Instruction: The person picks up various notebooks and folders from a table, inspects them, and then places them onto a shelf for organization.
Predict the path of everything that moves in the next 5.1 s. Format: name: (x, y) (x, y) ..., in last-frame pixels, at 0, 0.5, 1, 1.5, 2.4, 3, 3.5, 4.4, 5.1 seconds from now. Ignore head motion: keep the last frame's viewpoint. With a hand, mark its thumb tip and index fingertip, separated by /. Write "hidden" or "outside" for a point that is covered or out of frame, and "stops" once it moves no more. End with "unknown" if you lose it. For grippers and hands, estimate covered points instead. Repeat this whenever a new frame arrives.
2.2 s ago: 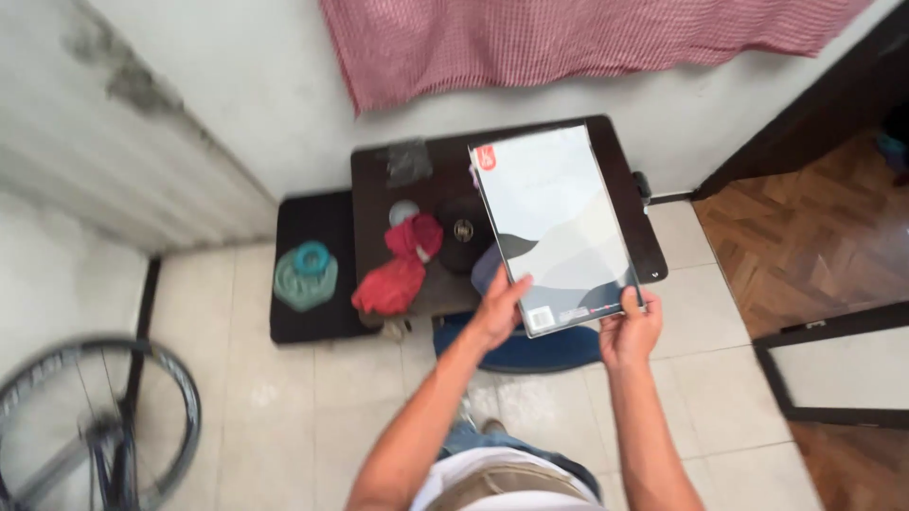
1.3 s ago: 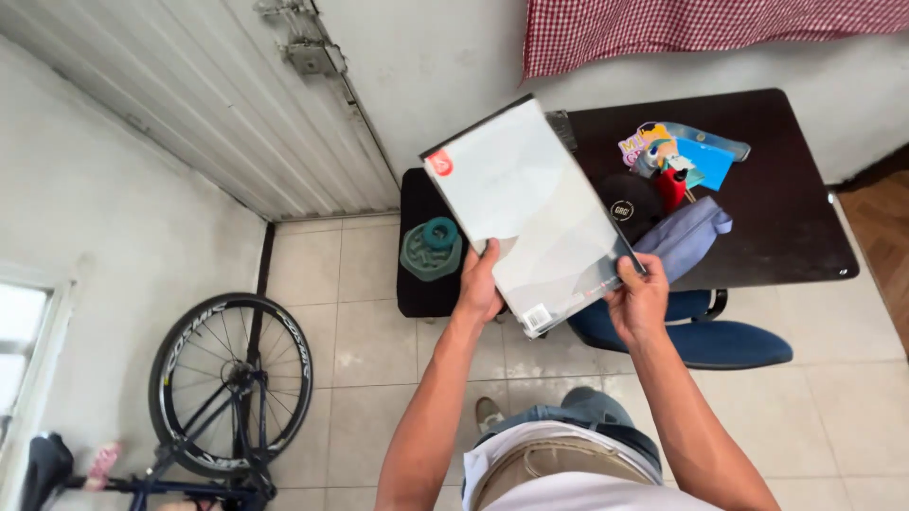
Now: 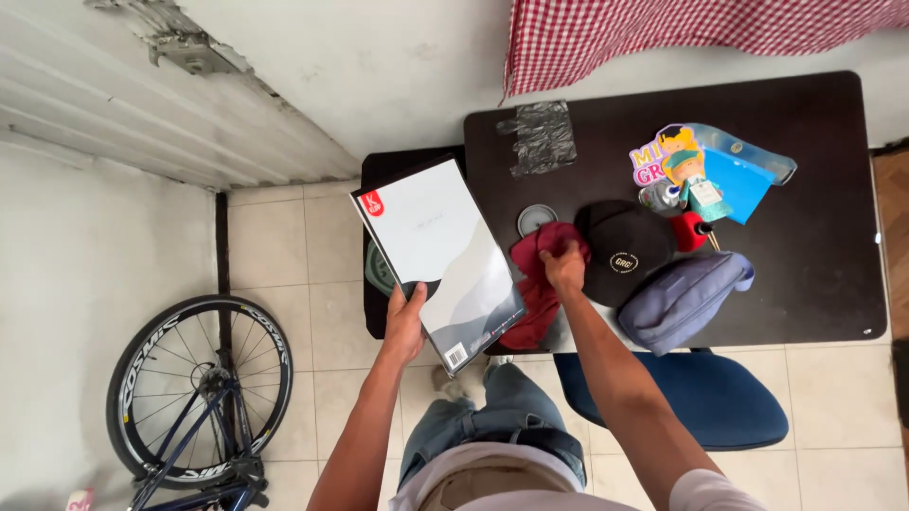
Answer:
white and grey notepad with red logo: (440, 264) (445, 271) (450, 279) (410, 311) (441, 350) (433, 272) (490, 267) (471, 338) (462, 353)
maroon cloth: (547, 247) (542, 258) (466, 253) (453, 256) (483, 226) (500, 247) (582, 267) (660, 250) (547, 216)
left hand: (423, 281)/(416, 263) (425, 284)/(422, 260) (409, 293)/(413, 262) (360, 323)/(366, 294) (390, 352)/(394, 333) (405, 309)/(404, 264) (467, 348)/(491, 313) (406, 302)/(417, 253) (433, 317)/(458, 288)
right hand: (544, 250)/(564, 242) (568, 235)/(571, 229) (472, 258)/(471, 226) (438, 282)/(459, 238) (412, 297)/(453, 251) (449, 318)/(490, 259) (501, 292)/(508, 293) (611, 314)/(631, 305) (477, 305)/(479, 261)

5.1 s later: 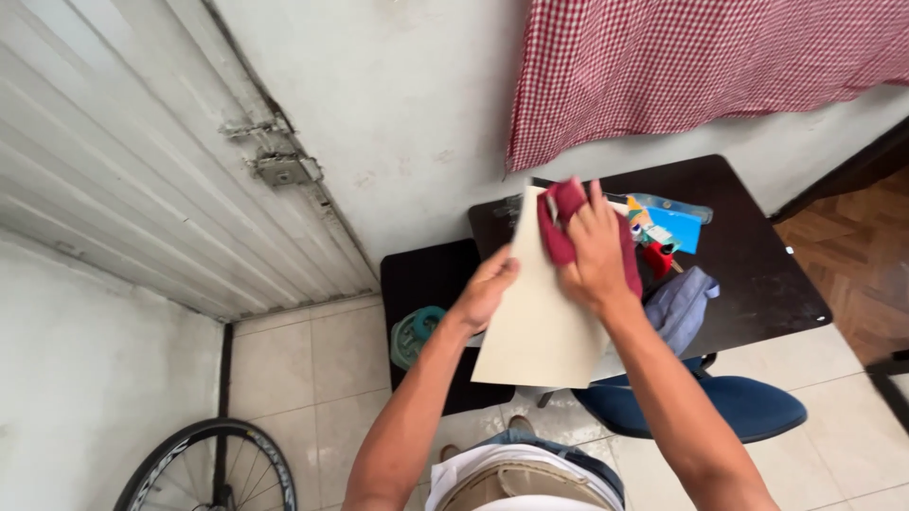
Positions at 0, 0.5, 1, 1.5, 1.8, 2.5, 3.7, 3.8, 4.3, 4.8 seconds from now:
white and grey notepad with red logo: (547, 291) (519, 234) (513, 231) (503, 243) (504, 244) (547, 270) outside outside outside outside
maroon cloth: (571, 221) (537, 299) (501, 308) (565, 258) (578, 229) (543, 227) (543, 227) (543, 227) (543, 227) hidden
left hand: (522, 263)/(535, 242) (462, 233)/(470, 218) (464, 234)/(469, 218) (451, 242)/(446, 228) (464, 233)/(456, 217) (531, 321)/(548, 294) outside outside outside outside
right hand: (557, 235)/(556, 199) (526, 319)/(519, 291) (500, 318)/(500, 302) (568, 270)/(563, 258) (577, 237)/(588, 223) (537, 309)/(545, 302) outside outside outside outside

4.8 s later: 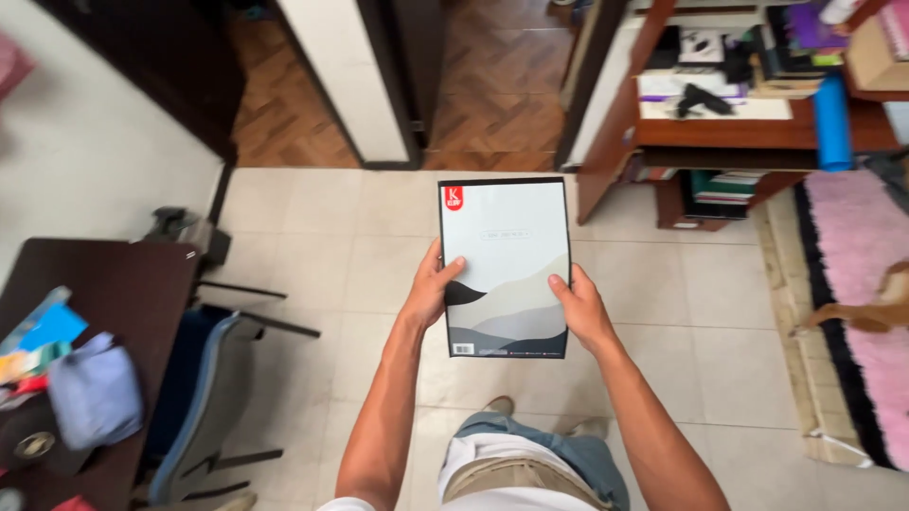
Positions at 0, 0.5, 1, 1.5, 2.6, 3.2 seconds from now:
white and grey notepad with red logo: (504, 267) (710, 193) (865, 137) outside outside outside
left hand: (468, 257)/(460, 228) (689, 176)/(684, 158) (854, 115)/(846, 86) outside/(904, 53) outside/(887, 38) (895, 49)/(870, 50)
right hand: (556, 278)/(554, 271) (755, 206)/(748, 197) (899, 160)/(896, 152) outside outside outside

